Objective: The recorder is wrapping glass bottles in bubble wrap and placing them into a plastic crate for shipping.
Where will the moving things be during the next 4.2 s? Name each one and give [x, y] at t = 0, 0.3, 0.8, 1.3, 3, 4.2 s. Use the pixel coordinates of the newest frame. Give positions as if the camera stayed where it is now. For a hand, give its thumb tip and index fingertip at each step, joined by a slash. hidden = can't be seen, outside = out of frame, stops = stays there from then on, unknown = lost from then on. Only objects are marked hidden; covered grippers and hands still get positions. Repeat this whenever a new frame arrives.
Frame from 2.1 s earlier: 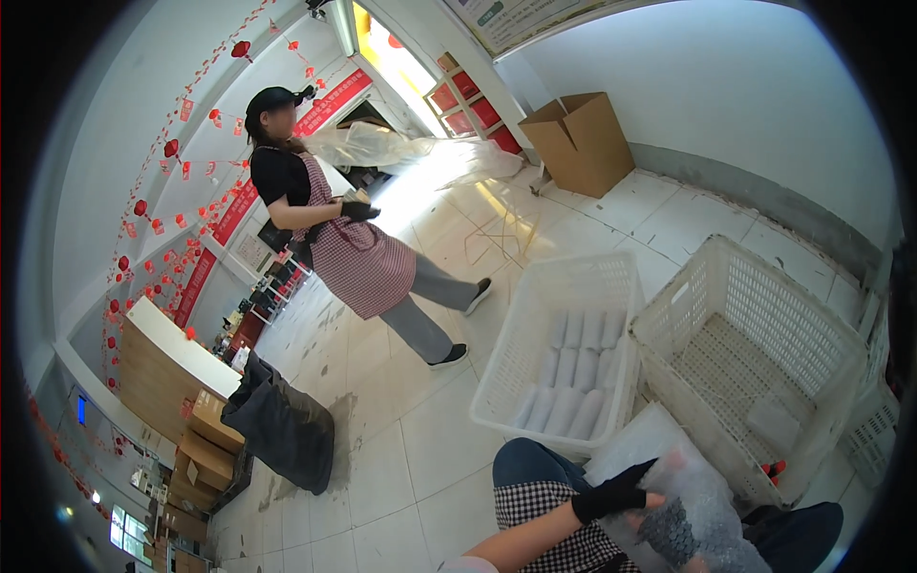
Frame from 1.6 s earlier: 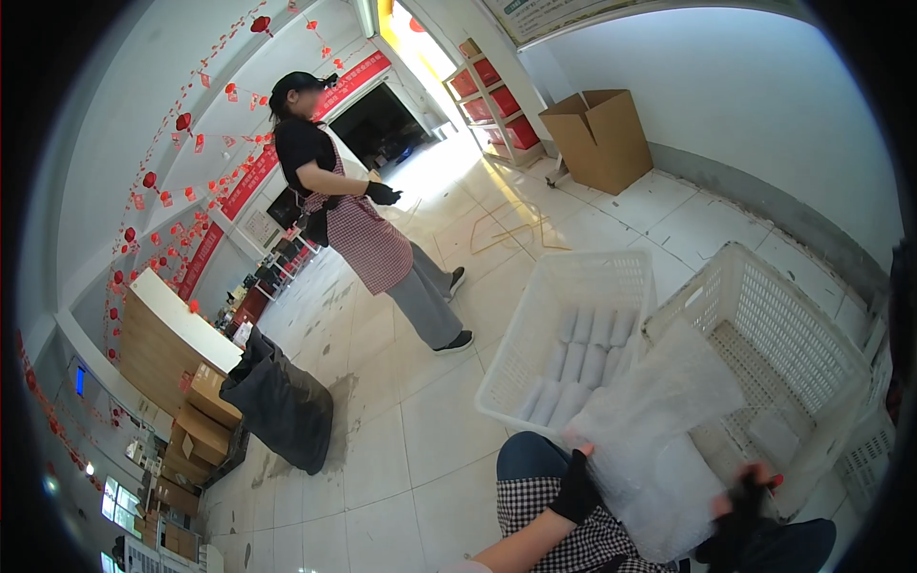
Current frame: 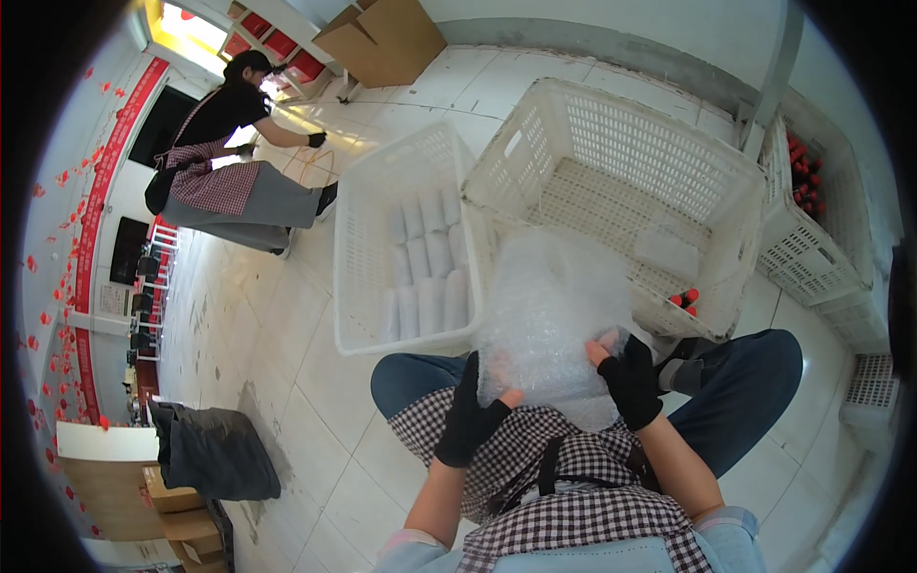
bubble-wrapped bottle: [552, 381] [563, 381] [537, 357] [639, 373] [582, 401] [625, 355]
clear bubble wrap bag: [553, 318] [567, 362] [538, 343] [639, 373] [582, 401] [625, 355]
clear bubble wrap bag: hidden hidden hidden [542, 330] [547, 344] [585, 344]
left hand: [510, 386]/[499, 365] [520, 383]/[507, 371] [490, 365]/[480, 353] [577, 374]/[574, 368] [567, 373]/[579, 364] [595, 437]/[598, 415]
right hand: [584, 360]/[594, 348] [601, 344]/[613, 330] [582, 402]/[589, 385] [646, 397]/[621, 359] [590, 425]/[595, 372] [628, 365]/[614, 358]

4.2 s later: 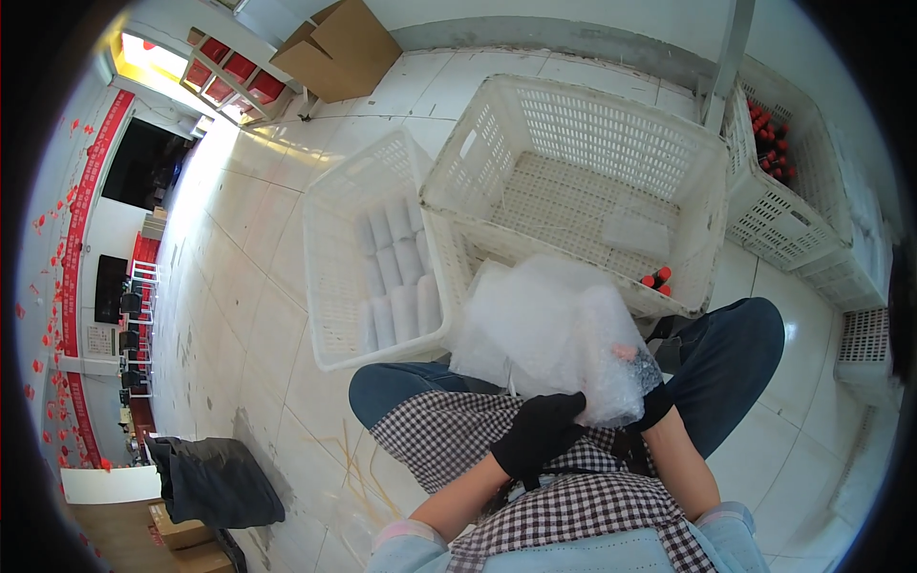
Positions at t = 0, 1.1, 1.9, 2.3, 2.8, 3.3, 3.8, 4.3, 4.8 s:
bubble-wrapped bottle: [605, 341] [543, 307] [513, 363] [418, 368] [382, 388] [450, 399] [392, 421] [493, 391] [511, 381]
clear bubble wrap bag: [605, 341] [543, 307] [513, 363] hidden hidden hidden hidden hidden hidden
clear bubble wrap bag: [562, 334] [556, 348] [583, 379] [429, 297] [392, 333] [491, 343] [418, 339] [524, 335] [509, 334]
left hand: [581, 426]/[581, 404] [613, 459]/[614, 448] [515, 358]/[513, 309] [388, 346]/[414, 323] [336, 366]/[359, 332] [420, 393]/[428, 361] [346, 412]/[365, 370] [475, 402]/[461, 374] [466, 379]/[453, 355]
right hand: [608, 351]/[594, 345] [548, 327]/[522, 325] [528, 397]/[537, 359] [598, 329]/[618, 280] [559, 366]/[554, 356] [571, 303]/[573, 282] [526, 403]/[514, 363] [526, 377]/[540, 367] [541, 355]/[552, 347]

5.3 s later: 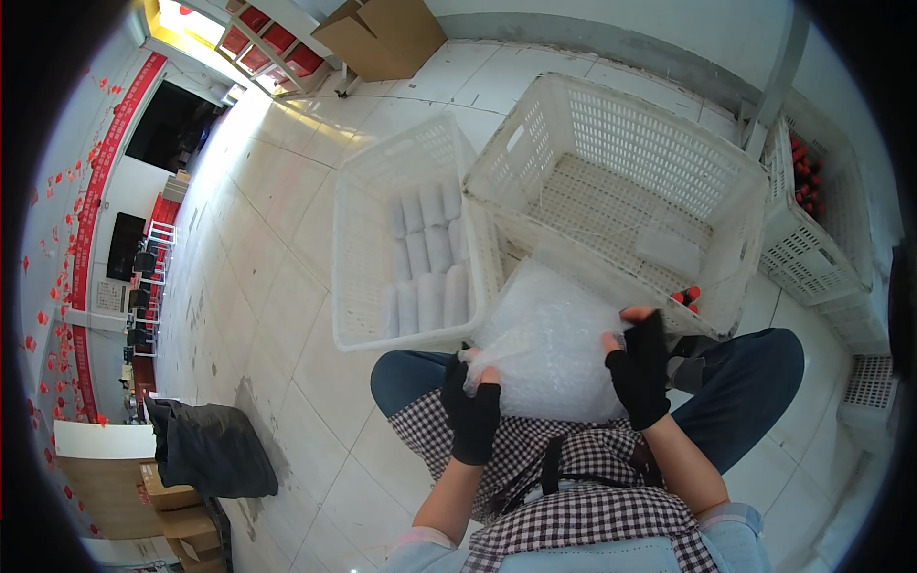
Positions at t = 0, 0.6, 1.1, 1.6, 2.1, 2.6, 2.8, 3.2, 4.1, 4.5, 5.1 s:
bubble-wrapped bottle: [552, 387] [532, 408] [426, 262] [460, 245] [437, 248] stops
clear bubble wrap bag: [552, 365] [532, 408] [426, 262] [460, 245] [437, 248] stops
clear bubble wrap bag: [564, 338] [564, 338] [564, 338] [564, 338] [552, 349] [565, 340] [554, 343] [572, 364] [554, 315] [423, 344] [521, 346]
brown glass bottle with red cap: [681, 298] [681, 298] [681, 298] [681, 298] [681, 298] [681, 298] [681, 298] [681, 298] [681, 298] [672, 315] [634, 299]
left hand: [492, 367]/[482, 354] [462, 390]/[509, 369] [424, 257]/[420, 254] [466, 251]/[446, 233] [496, 287]/[498, 273] [545, 376]/[548, 350] [527, 388]/[539, 371] [557, 401]/[564, 371] [451, 370]/[460, 363] [377, 364]/[409, 347] [525, 344]/[532, 335]
right hand: [600, 344]/[621, 319] [541, 436]/[528, 348] [525, 370]/[522, 317] [609, 354]/[605, 329] [601, 367]/[598, 351] [629, 341]/[638, 323] [632, 344]/[616, 353] [602, 376]/[610, 376] [670, 268]/[661, 262] [675, 310]/[669, 306] [674, 275]/[674, 273]

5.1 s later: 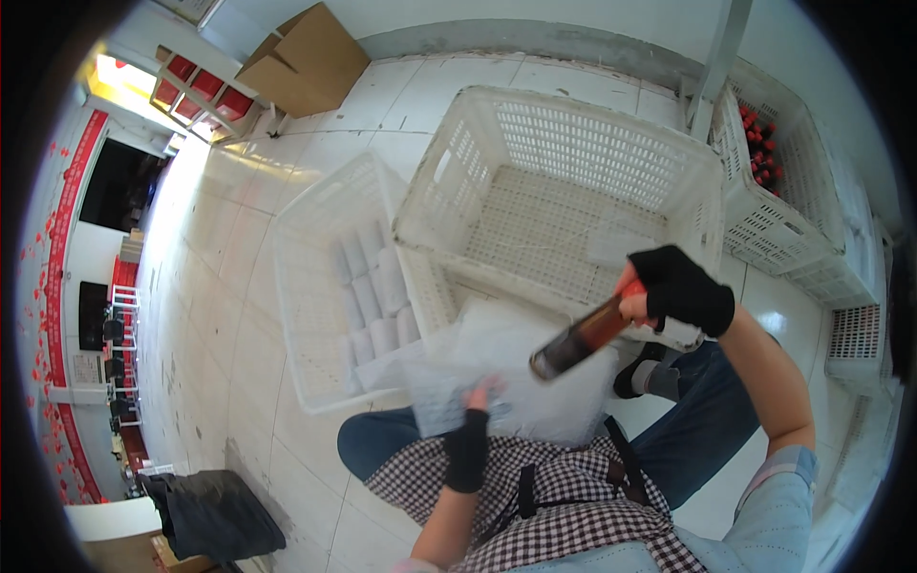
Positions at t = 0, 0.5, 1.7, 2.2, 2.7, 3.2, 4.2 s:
clear bubble wrap bag: [480, 390] [499, 440] [489, 409] [482, 412] [480, 414] [510, 420] [508, 413]
brown glass bottle with red cap: [585, 337] [547, 413] [558, 448] [555, 456] [552, 455] [554, 459] [549, 463]
left hand: [481, 391]/[489, 378] [512, 432]/[527, 425] [519, 440]/[516, 422] [530, 444]/[524, 416] [518, 436]/[521, 429] [552, 461]/[543, 423] [550, 471]/[539, 427]
right hand: [627, 304]/[627, 299] [540, 439]/[532, 411] [562, 468]/[552, 456] [557, 477]/[550, 466] [559, 474]/[548, 463] [562, 472]/[549, 476] [571, 424]/[598, 354]

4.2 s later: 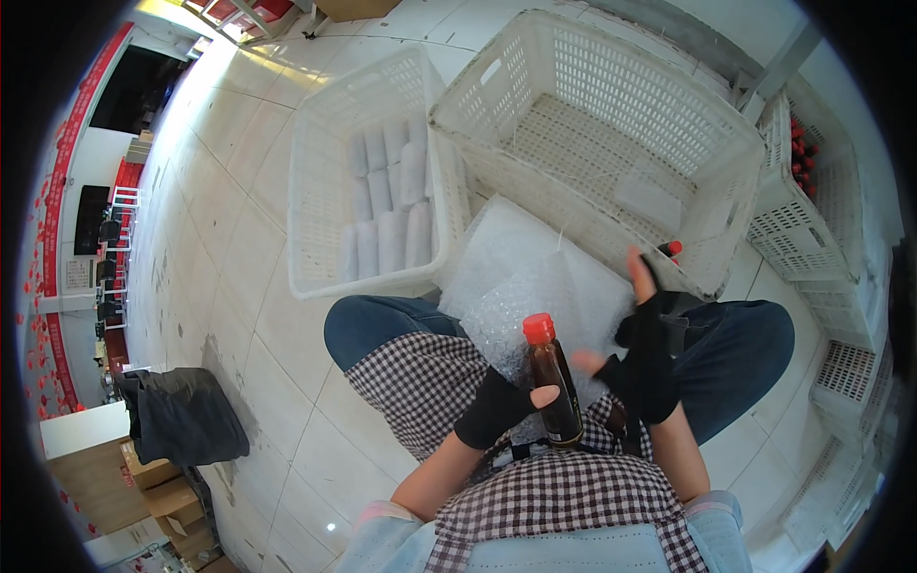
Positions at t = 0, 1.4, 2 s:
clear bubble wrap bag: [516, 318] [482, 311] [485, 311]
brown glass bottle with red cap: [552, 381] [524, 354] [526, 363]
left hand: [552, 390]/[544, 342] [493, 331]/[493, 317] [465, 325]/[504, 328]
right hand: [588, 335]/[630, 260] [547, 389]/[565, 348] [544, 407]/[554, 361]

